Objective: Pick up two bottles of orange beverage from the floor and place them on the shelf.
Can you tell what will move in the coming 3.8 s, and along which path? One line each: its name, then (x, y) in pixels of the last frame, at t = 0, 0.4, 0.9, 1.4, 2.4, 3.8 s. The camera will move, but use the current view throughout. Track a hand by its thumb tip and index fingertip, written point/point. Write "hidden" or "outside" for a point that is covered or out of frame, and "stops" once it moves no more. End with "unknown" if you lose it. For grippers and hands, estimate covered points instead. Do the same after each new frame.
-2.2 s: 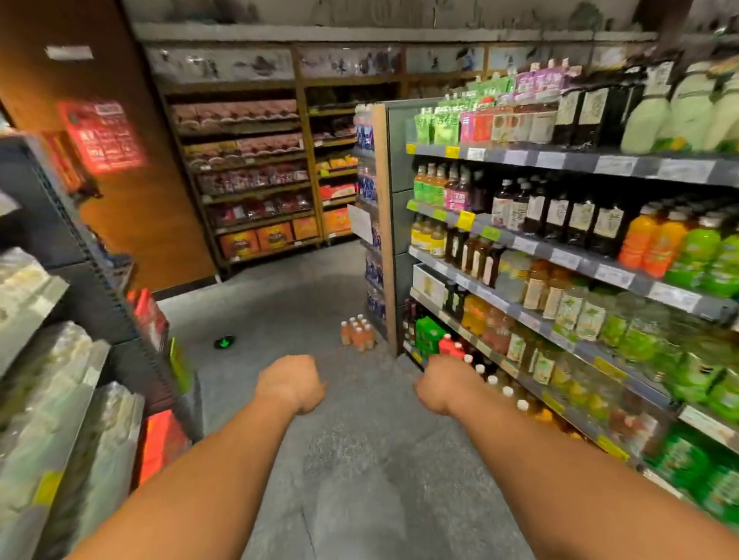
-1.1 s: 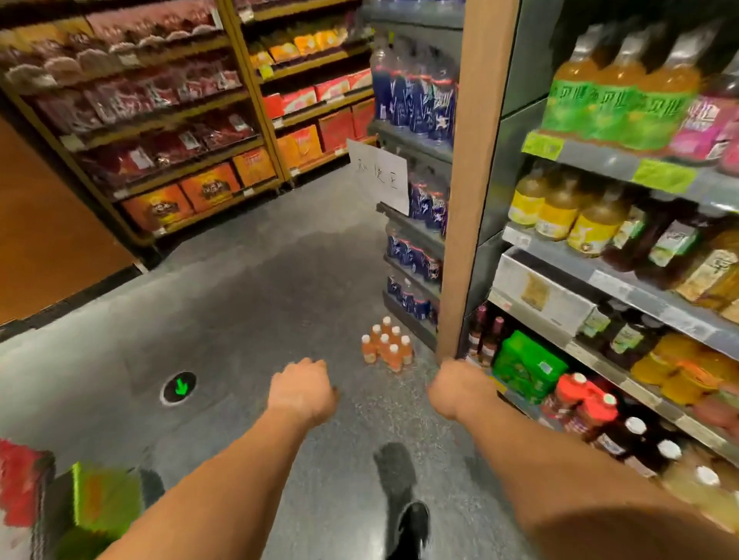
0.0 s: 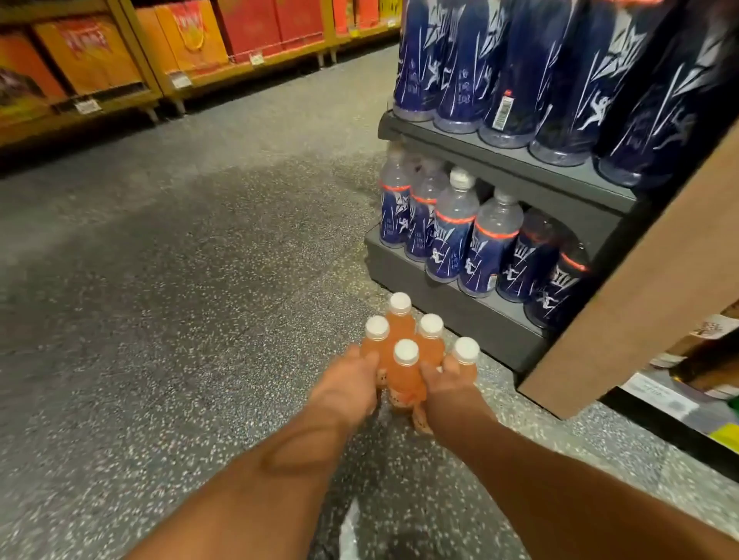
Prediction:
orange drink bottle with white cap: (364, 387) (355, 370) hidden hidden hidden hidden
orange drink bottle with white cap: (430, 404) (462, 389) hidden hidden hidden hidden
left hand: (368, 377)/(372, 364) (360, 311)/(370, 320) unknown
right hand: (424, 403)/(417, 367) (485, 362)/(468, 323) unknown

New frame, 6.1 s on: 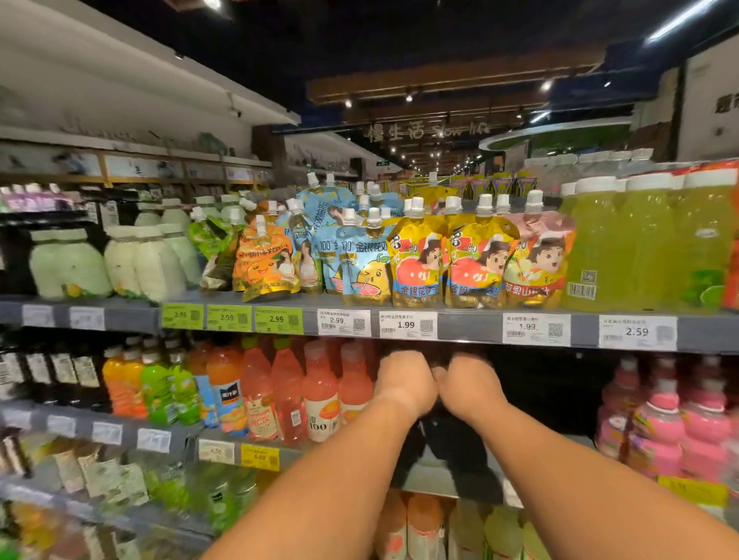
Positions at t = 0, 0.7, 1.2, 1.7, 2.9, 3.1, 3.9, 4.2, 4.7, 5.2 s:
right hand: (439, 371)/(446, 380) outside unknown

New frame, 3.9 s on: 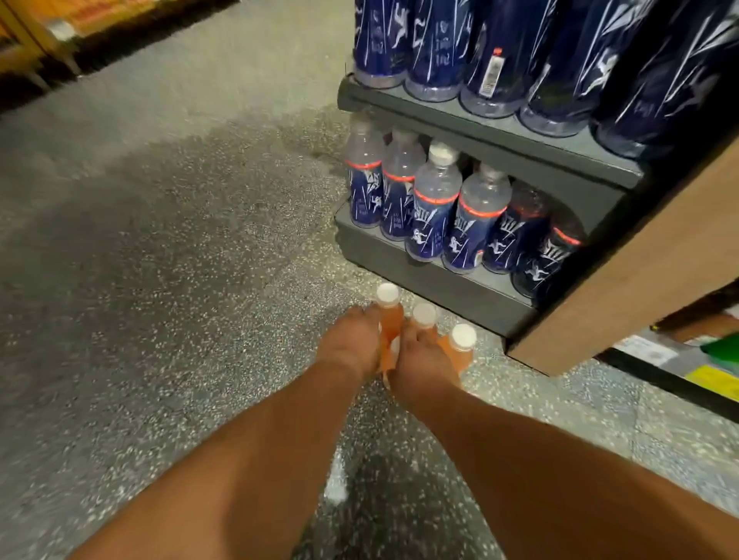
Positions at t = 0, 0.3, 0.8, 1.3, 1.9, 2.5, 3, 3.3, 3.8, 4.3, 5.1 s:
orange drink bottle with white cap: (367, 346) (364, 349) (420, 170) hidden hidden hidden hidden hidden hidden hidden hidden
right hand: (394, 367)/(406, 328) (403, 354)/(402, 335) unknown

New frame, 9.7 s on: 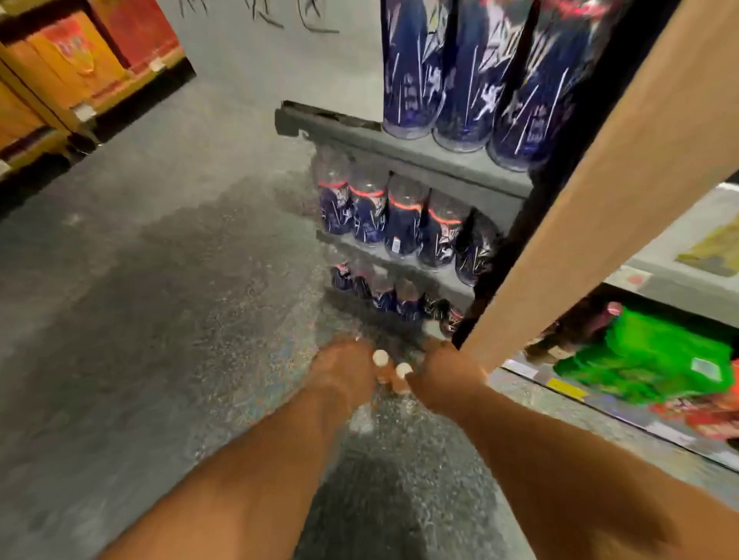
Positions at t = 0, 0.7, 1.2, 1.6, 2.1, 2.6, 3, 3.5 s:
orange drink bottle with white cap: (382, 369) (382, 368) (411, 355) outside hidden hidden hidden hidden
orange drink bottle with white cap: (402, 379) (399, 377) (446, 376) hidden hidden hidden hidden hidden
left hand: (365, 367)/(367, 353) (381, 361)/(383, 355) (419, 350)/(422, 329) unknown
right hand: (407, 371)/(424, 357) (401, 376)/(400, 361) (468, 367)/(460, 345) unknown

